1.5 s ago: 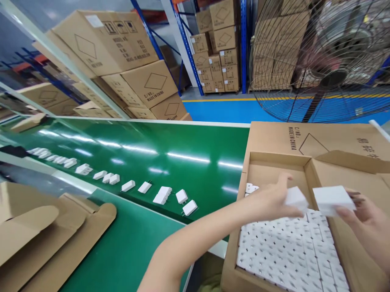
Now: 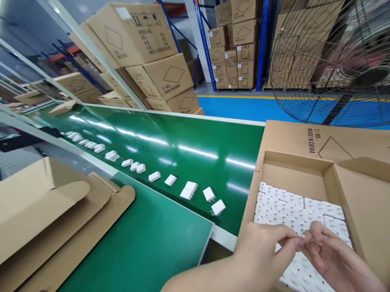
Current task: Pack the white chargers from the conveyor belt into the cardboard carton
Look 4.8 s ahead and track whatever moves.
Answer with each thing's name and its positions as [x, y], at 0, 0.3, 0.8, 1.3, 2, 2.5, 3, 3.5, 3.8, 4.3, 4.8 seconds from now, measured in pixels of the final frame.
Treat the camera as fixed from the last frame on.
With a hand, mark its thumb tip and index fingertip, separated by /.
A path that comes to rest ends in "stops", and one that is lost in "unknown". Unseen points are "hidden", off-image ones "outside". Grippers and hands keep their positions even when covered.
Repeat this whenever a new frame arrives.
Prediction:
pair of white chargers: [189, 191] [189, 191] [189, 191] [200, 194] [179, 205] [145, 224] [158, 234] [141, 234] [145, 227] [261, 170] hidden
pair of white chargers: [214, 201] [214, 201] [214, 201] [209, 195] [205, 190] [212, 214] [213, 238] [207, 237] [205, 233] [281, 173] hidden
left hand: [295, 240]/[304, 246] [281, 239]/[290, 247] [237, 216]/[245, 213] [203, 197]/[209, 193] [188, 197]/[194, 195] [172, 219]/[189, 209] [185, 218]/[203, 221] [180, 221]/[200, 222] [183, 219]/[200, 223] [275, 181]/[271, 169] [271, 171]/[271, 176]
right hand: [315, 230]/[316, 242] [301, 231]/[301, 243] [269, 221]/[263, 224] [221, 212]/[224, 210] [204, 192]/[208, 187] [213, 217]/[207, 204] [210, 246]/[207, 221] [211, 241]/[206, 222] [214, 235]/[208, 219] [283, 175]/[280, 172] [278, 177]/[275, 182]

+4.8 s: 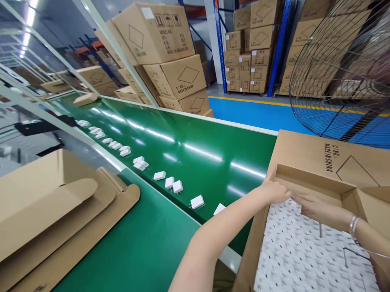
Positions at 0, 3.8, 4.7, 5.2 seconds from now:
pair of white chargers: [174, 185] [387, 269] hidden hidden
pair of white chargers: [208, 206] [369, 261] hidden hidden
white charger: [160, 175] [160, 175] [160, 175] [203, 201]
left hand: [287, 189]/[285, 195] [366, 290]/[357, 244] [284, 200]/[289, 196] [199, 206]/[204, 197]
right hand: [293, 197]/[288, 201] [368, 251]/[335, 240] [333, 218]/[322, 216] unknown

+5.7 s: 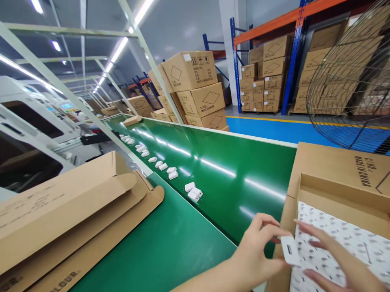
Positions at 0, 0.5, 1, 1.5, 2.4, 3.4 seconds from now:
white charger: [290, 250] [301, 261] [325, 267] [334, 285] outside hidden
white charger: [190, 187] [194, 190] [198, 185] outside outside hidden
pair of white chargers: [196, 195] [196, 195] [196, 195] [196, 195] [196, 195] [213, 220]
left hand: [293, 268]/[292, 238] [192, 188]/[197, 182] [197, 189]/[200, 182] outside/[322, 273] outside outside

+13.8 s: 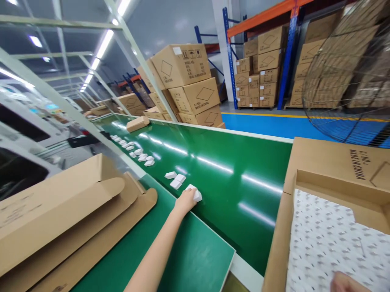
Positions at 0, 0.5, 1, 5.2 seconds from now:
pair of white chargers: [194, 193] [318, 270] outside hidden
white charger: [176, 184] [176, 184] [176, 184] [350, 246]
left hand: [193, 202]/[196, 192] [301, 272]/[310, 257] outside [376, 257]/[333, 218]

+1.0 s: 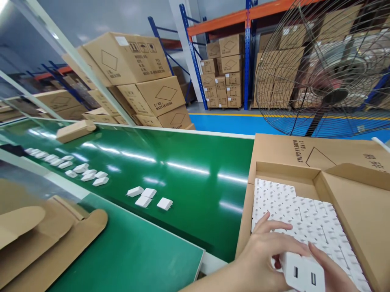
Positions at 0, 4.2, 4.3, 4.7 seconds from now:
white charger: [143, 201] [280, 212] [300, 193] hidden
white charger: [149, 193] hidden [336, 184] hidden
left hand: [305, 284]/[312, 261] [291, 215]/[273, 194] [313, 202]/[295, 187] [336, 200]/[325, 191]

